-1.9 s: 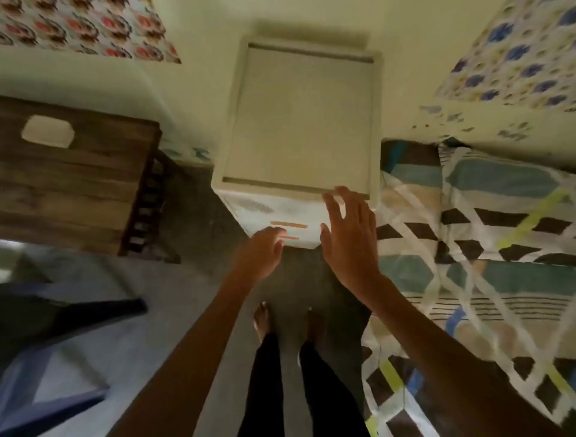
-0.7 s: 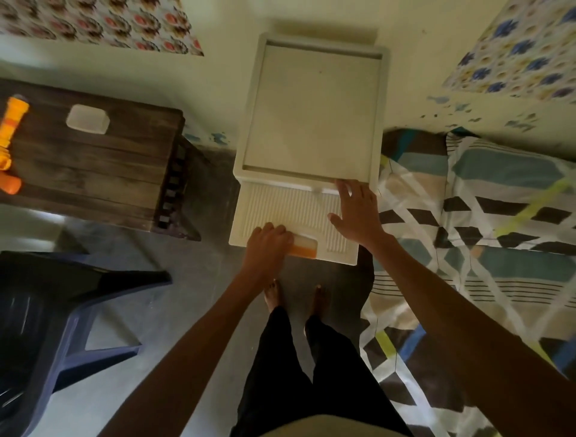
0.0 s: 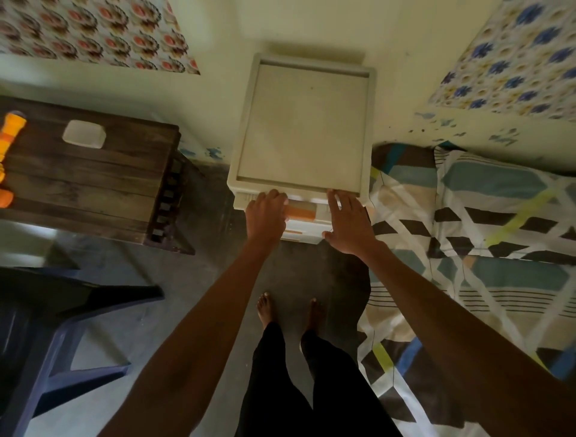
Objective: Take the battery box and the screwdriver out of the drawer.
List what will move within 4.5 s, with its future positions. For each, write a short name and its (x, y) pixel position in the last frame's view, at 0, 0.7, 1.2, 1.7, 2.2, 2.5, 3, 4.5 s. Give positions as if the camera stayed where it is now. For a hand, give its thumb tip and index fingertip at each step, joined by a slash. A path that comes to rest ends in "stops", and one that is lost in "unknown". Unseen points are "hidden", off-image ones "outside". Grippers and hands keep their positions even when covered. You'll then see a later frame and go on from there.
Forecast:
small blue battery box: hidden (292, 211) (292, 211) (299, 207) (277, 260) (276, 255) (288, 186) (299, 147)
yellow screwdriver: hidden (312, 212) (312, 212) (316, 207) (305, 253) (317, 258) (338, 186) (328, 154)
left hand: (285, 220)/(284, 207) (268, 241)/(269, 240) (275, 216)/(276, 216) (298, 201)/(294, 203) (271, 266)/(270, 265) (264, 265)/(261, 261) (273, 196)/(269, 194) (277, 156)/(278, 159)
right hand: (321, 232)/(331, 190) (303, 250)/(302, 249) (318, 219)/(321, 217) (321, 206)/(323, 211) (305, 266)/(308, 271) (314, 273)/(320, 278) (334, 203)/(338, 210) (338, 167)/(335, 176)

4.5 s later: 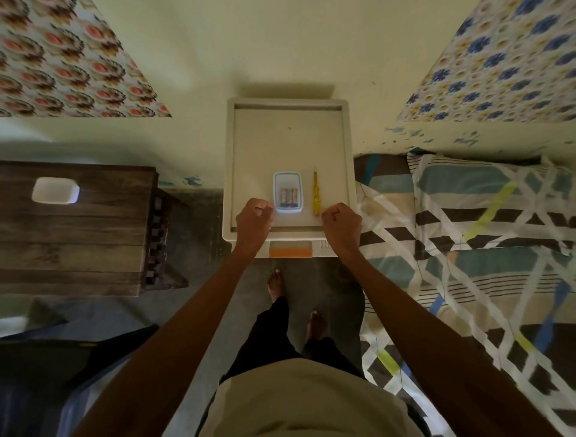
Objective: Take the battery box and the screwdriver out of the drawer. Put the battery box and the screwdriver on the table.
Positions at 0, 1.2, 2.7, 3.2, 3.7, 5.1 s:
white ribbed drawer flap with orange handle: (290, 249) (289, 289) (286, 246) (286, 246) (286, 246) hidden
small blue battery box: (288, 192) (288, 192) (288, 192) (288, 192) (289, 189) outside
yellow screwdriver: (316, 193) (316, 193) (316, 193) (316, 193) (316, 193) outside
left hand: (268, 205)/(269, 206) (288, 318)/(286, 308) (276, 269)/(283, 255) (267, 223)/(270, 221) (281, 194)/(276, 197) outside
right hand: (328, 208)/(326, 215) (332, 268)/(324, 231) (319, 252)/(325, 228) (332, 213)/(328, 213) (313, 191)/(323, 194) outside/(3, 234)

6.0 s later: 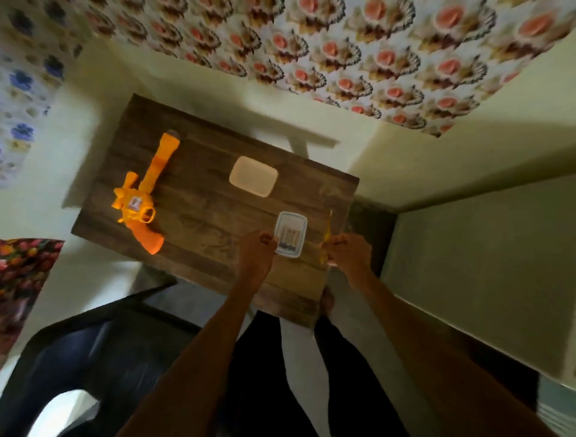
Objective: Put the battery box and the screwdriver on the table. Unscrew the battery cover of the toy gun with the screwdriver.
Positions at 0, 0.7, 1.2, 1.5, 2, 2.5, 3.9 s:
small blue battery box: (290, 234) (285, 216) stops
yellow screwdriver: (327, 237) (307, 226) stops
left hand: (274, 241)/(275, 243) (274, 216)/(273, 218) (275, 218)/(272, 218) (269, 224)/(266, 223) (232, 232)/(233, 234) (110, 173)/(117, 172) (176, 161)/(177, 160)
right hand: (320, 246)/(324, 248) (299, 230)/(306, 233) (303, 229)/(310, 231) (311, 232)/(311, 235) (275, 233)/(273, 236) (147, 168)/(148, 171) (192, 162)/(193, 160)

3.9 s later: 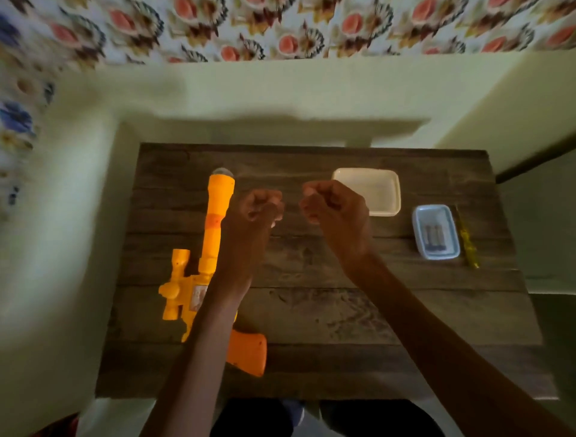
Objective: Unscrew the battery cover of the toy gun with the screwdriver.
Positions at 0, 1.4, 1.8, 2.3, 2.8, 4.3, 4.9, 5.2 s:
yellow screwdriver: (466, 238) (466, 238) (466, 238) (466, 238) (465, 236) (288, 320) (277, 317) (272, 320)
orange toy gun: (203, 279) (203, 279) (218, 280) (249, 272) (273, 271) (215, 264) (219, 260) (217, 266)
left hand: (276, 198)/(282, 193) (202, 378)/(195, 389) (227, 341)/(230, 327) (293, 317)/(291, 318) (318, 316)/(319, 321) (234, 319)/(242, 304) (237, 319)/(239, 293) (238, 323)/(238, 302)
right hand: (307, 189)/(304, 186) (239, 399)/(257, 352) (256, 379)/(258, 347) (426, 317)/(422, 310) (481, 279)/(475, 271) (286, 362)/(284, 353) (268, 360)/(271, 351) (261, 362)/(266, 352)

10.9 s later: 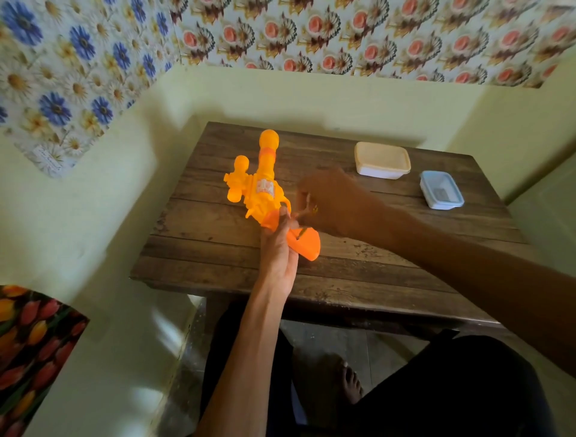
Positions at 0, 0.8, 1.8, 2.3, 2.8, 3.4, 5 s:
right hand: (292, 212)/(299, 205) (296, 207)/(291, 198) (299, 212)/(299, 206) (301, 197)/(306, 199) (305, 194)/(311, 200) (305, 217)/(300, 206) (306, 203)/(314, 215)

